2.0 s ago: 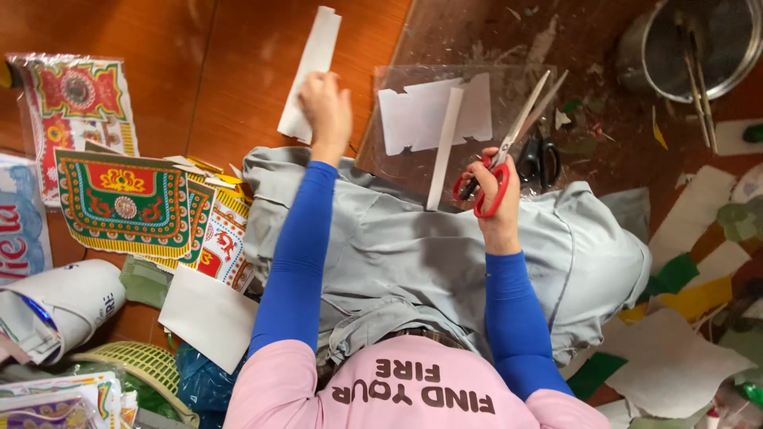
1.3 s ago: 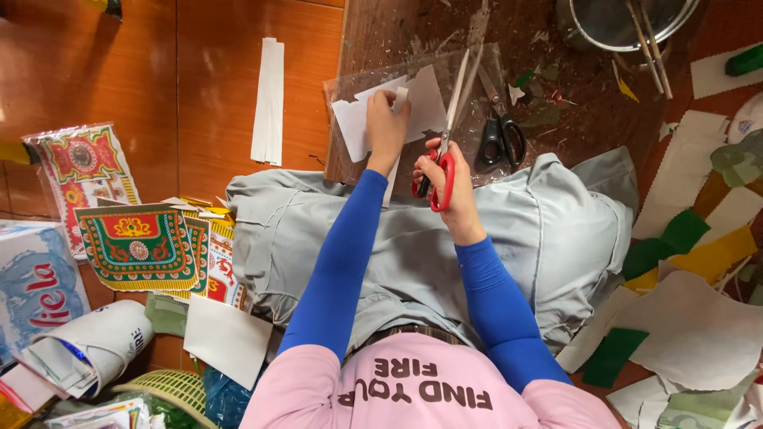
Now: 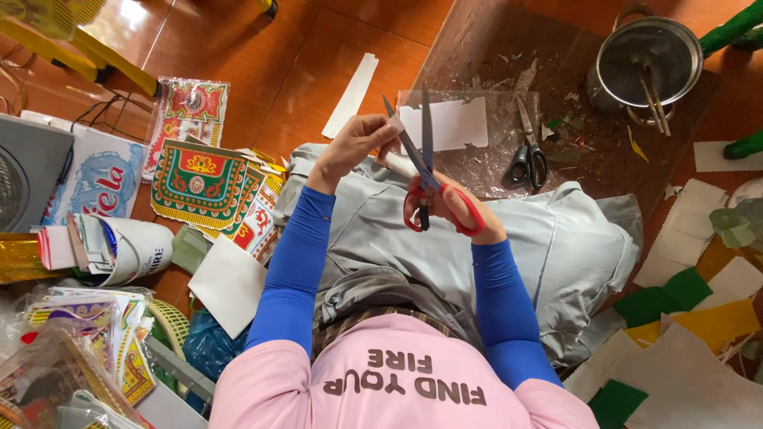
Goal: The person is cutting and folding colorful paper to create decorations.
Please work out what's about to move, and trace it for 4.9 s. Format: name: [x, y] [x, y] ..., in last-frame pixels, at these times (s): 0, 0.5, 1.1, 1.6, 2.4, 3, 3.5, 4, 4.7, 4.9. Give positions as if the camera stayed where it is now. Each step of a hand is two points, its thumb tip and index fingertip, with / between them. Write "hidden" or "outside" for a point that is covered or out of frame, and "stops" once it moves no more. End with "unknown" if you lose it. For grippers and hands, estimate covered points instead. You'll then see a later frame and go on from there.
single white paper strip: [397, 149] [411, 130] [430, 151] [297, 40] [299, 51] [319, 69] [350, 107] [357, 105] [381, 126] [382, 128]
red-handled scissors: [427, 179] [430, 167] [502, 120] [393, 176] [390, 168] [394, 164] [397, 166] [403, 164] [412, 159] [414, 161]
left hand: [394, 127]/[398, 140] [410, 136]/[405, 154] [400, 179]/[395, 182] [316, 49]/[334, 49] [322, 61]/[348, 68] [336, 70]/[358, 77] [345, 75]/[364, 82] [351, 68]/[354, 73] [394, 104]/[393, 108] [395, 105]/[396, 108]
right hand: [454, 189]/[409, 187] [450, 175]/[414, 177] [464, 140]/[483, 117] [388, 198]/[384, 180] [381, 189]/[388, 180] [383, 182]/[393, 175] [384, 182]/[395, 179] [390, 181]/[397, 175] [398, 171]/[402, 164] [399, 170]/[404, 168]

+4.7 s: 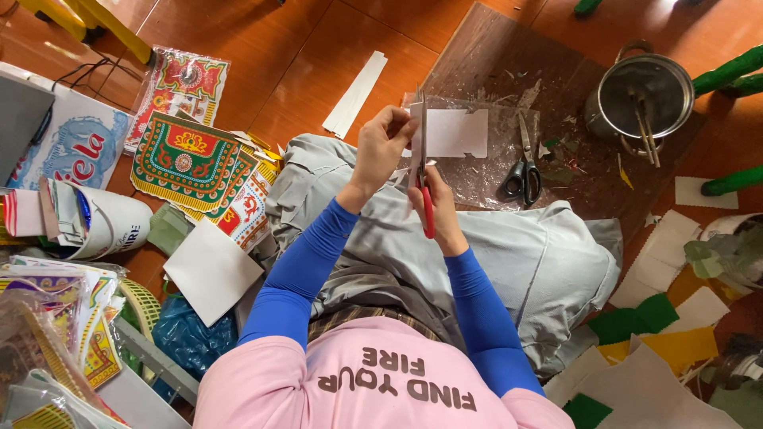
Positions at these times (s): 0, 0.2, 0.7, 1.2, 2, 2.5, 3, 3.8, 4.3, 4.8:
single white paper strip: [416, 143] [417, 144] [422, 146] [411, 94] [354, 68] [351, 65] [380, 116] [376, 110] [384, 133] [399, 144]
red-handled scissors: [423, 176] [424, 178] [429, 178] [429, 172] [400, 192] [401, 192] [404, 190] [406, 191] [409, 193] [412, 192]
left hand: [416, 121]/[413, 125] [416, 121]/[416, 125] [423, 146]/[420, 146] [403, 131]/[410, 143] [351, 81]/[374, 89] [349, 76]/[370, 88] [358, 90]/[380, 105] [353, 91]/[375, 106] [366, 97]/[378, 104] [389, 117]/[391, 120]
right hand: [408, 186]/[412, 180] [409, 185]/[414, 184] [413, 182]/[415, 179] [429, 180]/[414, 176] [391, 211]/[392, 195] [388, 206]/[397, 200] [389, 202]/[401, 196] [389, 209]/[399, 194] [391, 206]/[402, 200] [395, 203]/[404, 189]

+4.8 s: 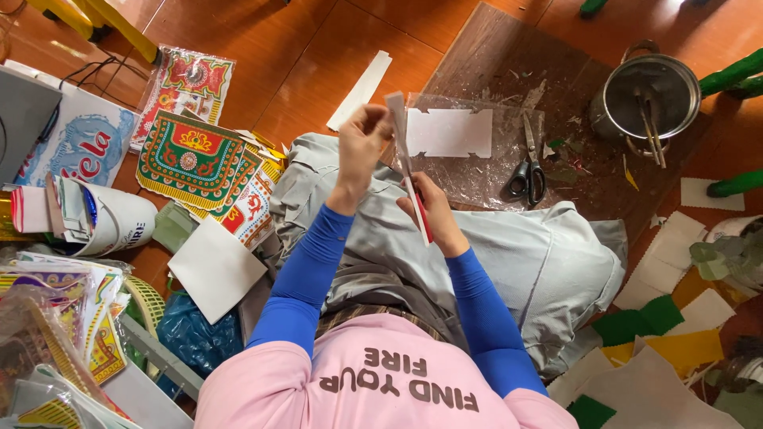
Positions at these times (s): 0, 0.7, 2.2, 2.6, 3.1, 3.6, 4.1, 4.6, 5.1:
bundle of white paper strips: [360, 89] [360, 89] [367, 71] [370, 81] stops
single white paper strip: [401, 141] [409, 150] [370, 67] hidden hidden hidden hidden hidden hidden
red-handled scissors: [414, 188] [418, 187] [495, 152] [535, 160] [617, 216] [602, 190] stops
black-handled scissors: [529, 164] [529, 164] [529, 164] [529, 164] [529, 164] [608, 142] [583, 163] stops
clear plastic bag with white card: [466, 149] [466, 149] [466, 149] [466, 149] [474, 145] [467, 133] [468, 133] [472, 135] [505, 130]
left hand: [390, 113]/[392, 116] [394, 119]/[397, 120] [362, 86]/[364, 85] [388, 98]/[379, 83] [412, 153]/[398, 142] [419, 163]/[399, 167] [415, 167]/[403, 178] [410, 151]/[396, 143] [419, 101]/[411, 93]
right hand: [397, 200]/[405, 186] [404, 188]/[411, 189] [477, 159]/[487, 151] [521, 171]/[545, 167] [595, 188]/[600, 181] [572, 165]/[595, 137] [525, 172]/[533, 168] [521, 168]/[549, 161] [546, 143]/[564, 138]

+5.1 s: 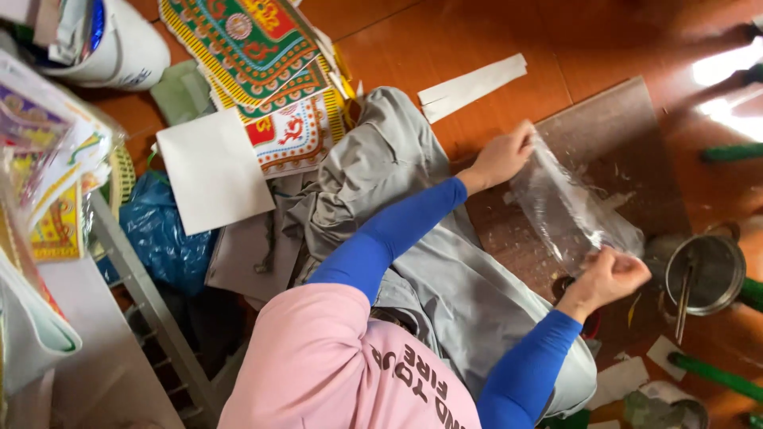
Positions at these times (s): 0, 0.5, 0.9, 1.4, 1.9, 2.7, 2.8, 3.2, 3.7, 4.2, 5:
clear plastic bag with white card: [572, 209] [527, 167] stops
stack of green ornate paper sheets: [248, 38] [248, 38] [270, 45] [264, 37] [266, 49] [348, 108] [396, 168] [410, 206] [408, 202] [432, 180] [578, 214]
left hand: [533, 144]/[530, 132] [419, 85]/[418, 87] [301, 95]/[297, 92] [295, 86]/[293, 85] [294, 113]/[295, 110] [384, 148]/[394, 134] [422, 217]/[435, 203] [374, 148]/[366, 139] [367, 141]/[372, 139] [365, 146]/[373, 116] [481, 121]/[479, 122]
right hand: [609, 247]/[627, 253] [537, 248]/[549, 244] [526, 250]/[537, 244] [523, 247]/[533, 238] [523, 245]/[534, 238] [502, 225]/[494, 219] [486, 227]/[468, 212] [456, 239]/[458, 224] [447, 236]/[454, 219] [488, 227]/[495, 206] [594, 265]/[597, 253]

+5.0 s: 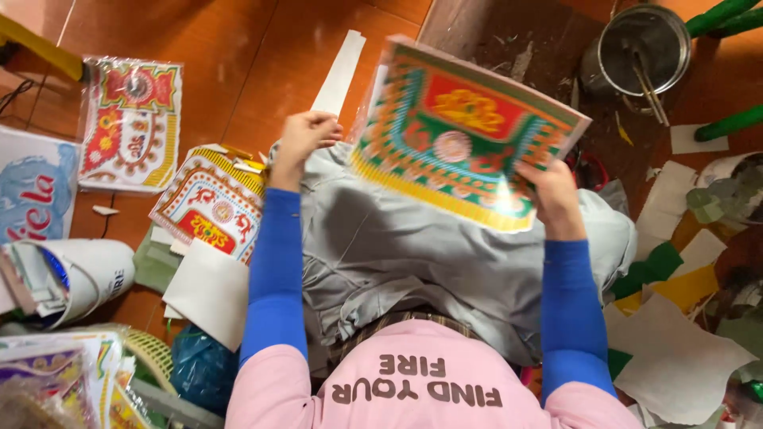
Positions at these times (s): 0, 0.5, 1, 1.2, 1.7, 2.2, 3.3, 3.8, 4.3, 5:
bundle of white paper strips: [337, 79] [337, 79] [349, 74] [353, 72] [349, 73] [289, 67] [209, 62] stops
clear plastic bag with white card: [379, 101] [426, 117] [414, 114] [414, 114] [414, 114] [414, 114] [417, 111] [352, 84] [354, 81] [358, 71]
stack of green ornate paper sheets: [459, 141] [535, 119] [528, 120] [526, 121] [522, 124] [521, 123] [542, 115] [536, 112] [528, 107] [477, 175]
left hand: [333, 120]/[336, 118] [375, 121]/[367, 116] [352, 106]/[327, 98] [353, 103]/[335, 99] [346, 106]/[345, 105] [289, 92]/[286, 91] [358, 97]/[358, 99] [386, 113]/[378, 112] [408, 140]/[403, 140] [390, 113]/[391, 110]
right hand: [520, 165]/[517, 151] [567, 168]/[567, 153] [563, 165]/[563, 151] [561, 165]/[562, 148] [557, 165]/[556, 152] [555, 162]/[557, 145] [565, 167]/[564, 150] [561, 167]/[563, 150] [560, 160]/[559, 145] [529, 183]/[522, 172]

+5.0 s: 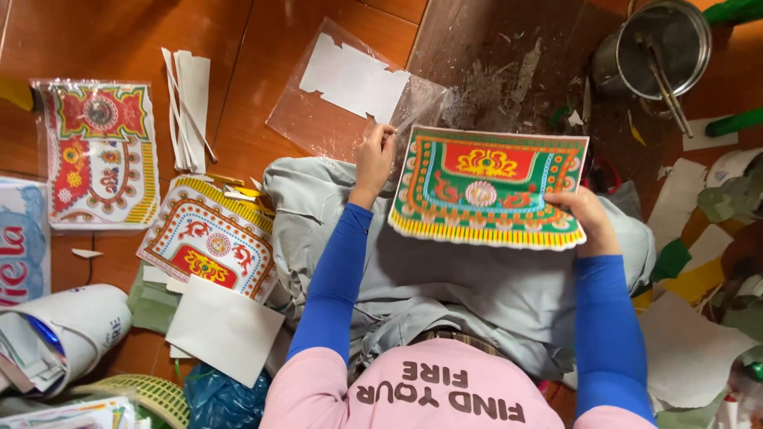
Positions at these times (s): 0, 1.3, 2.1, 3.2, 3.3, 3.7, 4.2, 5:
clear plastic bag with white card: [352, 98] [352, 79] [346, 79] [351, 76] [351, 76] [362, 79] [352, 74] [358, 72]
stack of green ornate paper sheets: [489, 188] [473, 165] [462, 168] [441, 150] [442, 146] [433, 139] [432, 128] [424, 122]
left hand: [391, 135]/[390, 131] [413, 127]/[413, 122] [434, 117]/[422, 85] [405, 146]/[404, 128] [406, 149]/[403, 132] [408, 149]/[408, 130] [402, 146]/[401, 126] [396, 146]/[395, 135]
right hand: [547, 195]/[538, 182] [517, 187]/[515, 172] [503, 187]/[500, 173] [474, 175]/[470, 169] [476, 172]/[473, 164] [465, 170]/[458, 163] [466, 160]/[461, 151] [462, 155]/[458, 145]

